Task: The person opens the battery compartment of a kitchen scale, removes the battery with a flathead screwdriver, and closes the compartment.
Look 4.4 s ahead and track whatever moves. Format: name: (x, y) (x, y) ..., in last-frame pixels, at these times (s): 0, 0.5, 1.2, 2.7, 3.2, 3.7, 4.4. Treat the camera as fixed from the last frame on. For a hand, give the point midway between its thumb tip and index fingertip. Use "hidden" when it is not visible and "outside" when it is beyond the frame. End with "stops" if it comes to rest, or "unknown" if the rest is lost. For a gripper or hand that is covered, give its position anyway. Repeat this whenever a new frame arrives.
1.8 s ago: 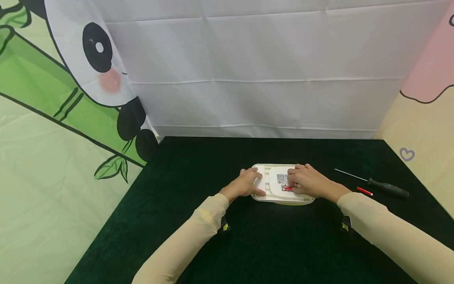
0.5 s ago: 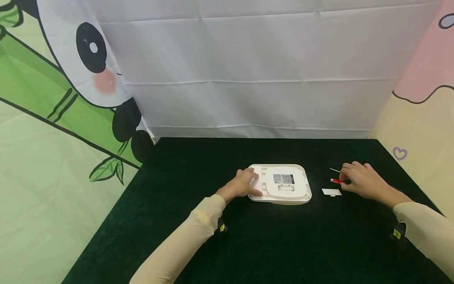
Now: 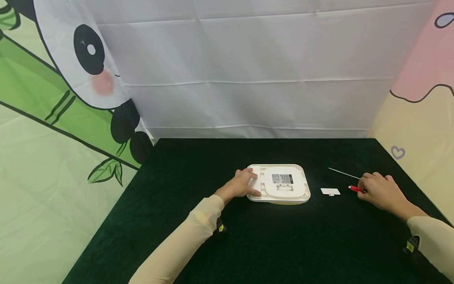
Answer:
white plastic battery cover: (331, 192) (331, 192) (329, 191) (283, 187) stops
right hand: (349, 192) (349, 192) (327, 196) (281, 189) (281, 190) (279, 189) (280, 179)

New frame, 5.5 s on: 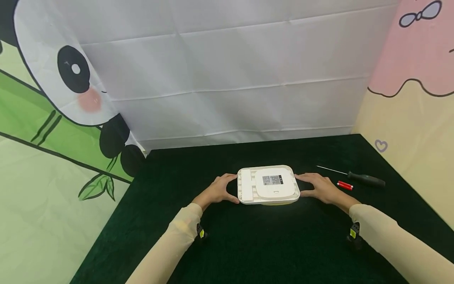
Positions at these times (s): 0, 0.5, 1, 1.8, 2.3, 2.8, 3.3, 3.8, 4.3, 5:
yellow and white kitchen scale: (269, 185) (268, 185) (269, 182) (270, 177) (268, 174) (267, 172) (268, 172) (268, 175) (270, 181) (270, 182)
left hand: (233, 187) (232, 186) (232, 185) (230, 179) (230, 175) (231, 171) (232, 170) (233, 174) (235, 181) (239, 175)
right hand: (290, 184) (290, 184) (291, 179) (295, 175) (294, 173) (291, 172) (291, 171) (287, 176) (285, 182) (285, 187)

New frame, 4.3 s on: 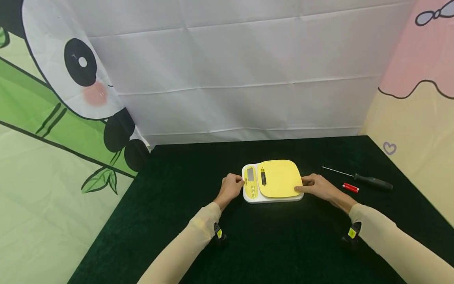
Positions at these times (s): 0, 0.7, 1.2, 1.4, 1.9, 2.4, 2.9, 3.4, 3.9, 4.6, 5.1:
yellow and white kitchen scale: (273, 181) (273, 182) (274, 183) (273, 184) (274, 185) (272, 187) (273, 192) (274, 193) (273, 193) (272, 190) (275, 189)
left hand: (238, 180) (241, 175) (253, 171) (254, 171) (252, 172) (250, 177) (250, 185) (251, 181) (251, 180) (250, 184) (251, 187)
right hand: (288, 183) (288, 188) (289, 189) (289, 189) (290, 189) (290, 185) (291, 182) (293, 188) (287, 193) (286, 182) (286, 178)

